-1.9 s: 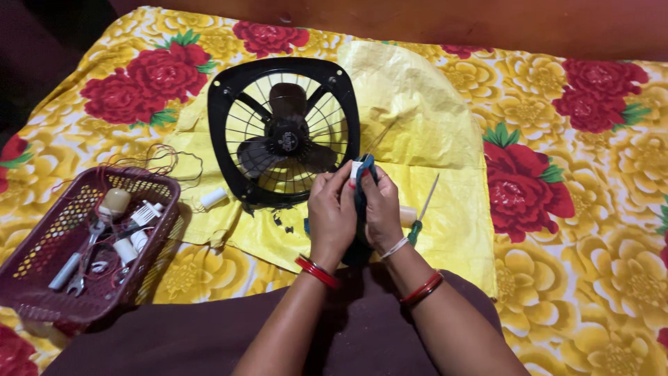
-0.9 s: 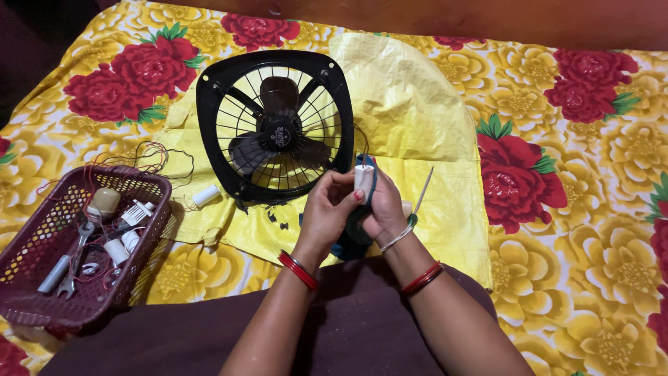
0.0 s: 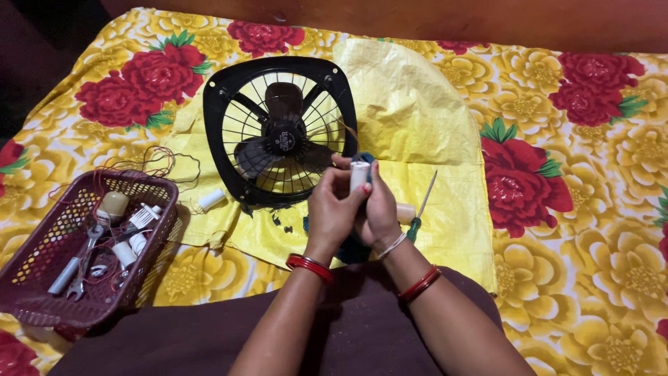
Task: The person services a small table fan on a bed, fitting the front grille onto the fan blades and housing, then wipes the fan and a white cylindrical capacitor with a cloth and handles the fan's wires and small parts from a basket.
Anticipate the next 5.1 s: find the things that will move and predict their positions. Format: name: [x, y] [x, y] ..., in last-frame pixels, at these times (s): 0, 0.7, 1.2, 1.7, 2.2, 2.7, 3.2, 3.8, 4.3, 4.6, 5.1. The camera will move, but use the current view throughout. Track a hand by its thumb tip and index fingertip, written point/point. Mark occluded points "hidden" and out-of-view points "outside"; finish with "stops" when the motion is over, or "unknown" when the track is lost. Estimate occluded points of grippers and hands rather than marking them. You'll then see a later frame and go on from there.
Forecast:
white cylindrical capacitor with wires: [359, 176] [366, 167] [359, 168] [338, 173] [354, 184] [354, 184] [354, 186] [351, 185] [344, 181] [344, 187] [343, 193]
dark teal cloth: [357, 225] [367, 206] [358, 229] [352, 220] [362, 217] [364, 213] [363, 222] [359, 219] [355, 222] [353, 225] [350, 229]
left hand: [367, 186]/[354, 180] [369, 184]/[359, 166] [358, 182]/[350, 164] [338, 185]/[336, 156] [353, 199]/[348, 179] [355, 193]/[348, 166] [351, 198]/[345, 173] [351, 198]/[343, 174] [350, 192]/[341, 173] [347, 200]/[346, 182] [344, 205]/[343, 179]
right hand: [377, 161]/[340, 160] [386, 158]/[355, 147] [360, 178]/[346, 180] [369, 164]/[342, 152] [365, 167]/[342, 157] [370, 164]/[350, 152] [363, 176]/[345, 165] [362, 176]/[347, 162] [359, 170]/[343, 158] [360, 177]/[343, 163] [358, 182]/[345, 175]

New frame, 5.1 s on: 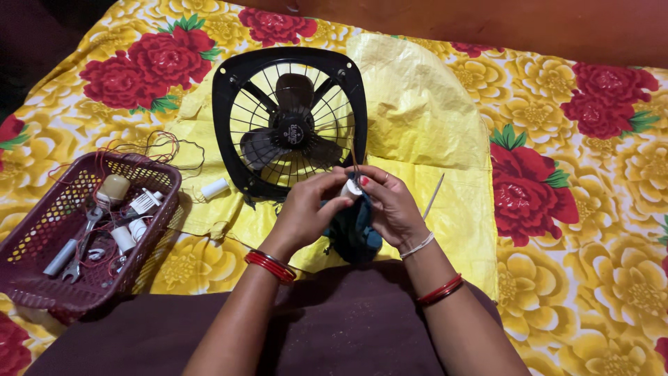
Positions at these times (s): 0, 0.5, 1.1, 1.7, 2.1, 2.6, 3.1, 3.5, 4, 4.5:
white cylindrical capacitor with wires: [351, 191] [356, 196] [358, 184] [325, 187] [195, 212] [90, 240] [96, 256] [100, 270] stops
dark teal cloth: [355, 228] [358, 230] [356, 223] [352, 225] [350, 220] [340, 223] [302, 238] [272, 228] [246, 225] [229, 209]
left hand: [351, 203]/[351, 177] [363, 208]/[355, 184] [356, 190]/[361, 164] [329, 196]/[323, 174] [203, 218]/[180, 198] [104, 244]/[67, 231] [62, 248]/[21, 247] [23, 262]/[20, 257] [262, 249]/[249, 232] [234, 203]/[236, 170]
right hand: [366, 180]/[353, 173] [363, 172]/[356, 175] [371, 171]/[365, 169] [351, 186]/[349, 182] [372, 178]/[369, 178] [346, 200]/[347, 193] [268, 182]/[267, 176] [266, 158]/[263, 159] [279, 166]/[269, 164] [346, 209]/[344, 190]

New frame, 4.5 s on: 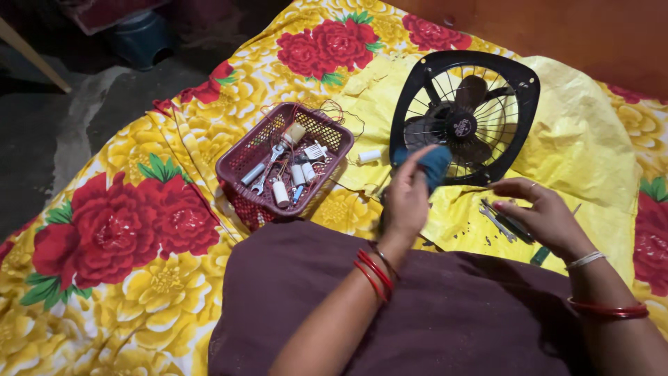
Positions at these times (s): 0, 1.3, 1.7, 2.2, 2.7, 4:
dark teal cloth: [426, 169] [576, 186] [628, 202] [600, 202] [606, 232] [606, 232]
left hand: [424, 166]/[437, 140] [529, 216]/[549, 187] [523, 236]/[515, 233] [448, 184]/[446, 176] [421, 182]/[419, 181] [446, 172]/[438, 161]
right hand: [497, 203]/[495, 187] [565, 180]/[534, 170] [646, 190]/[613, 186] [601, 194]/[612, 190] [579, 182]/[579, 176] [470, 209]/[488, 189]

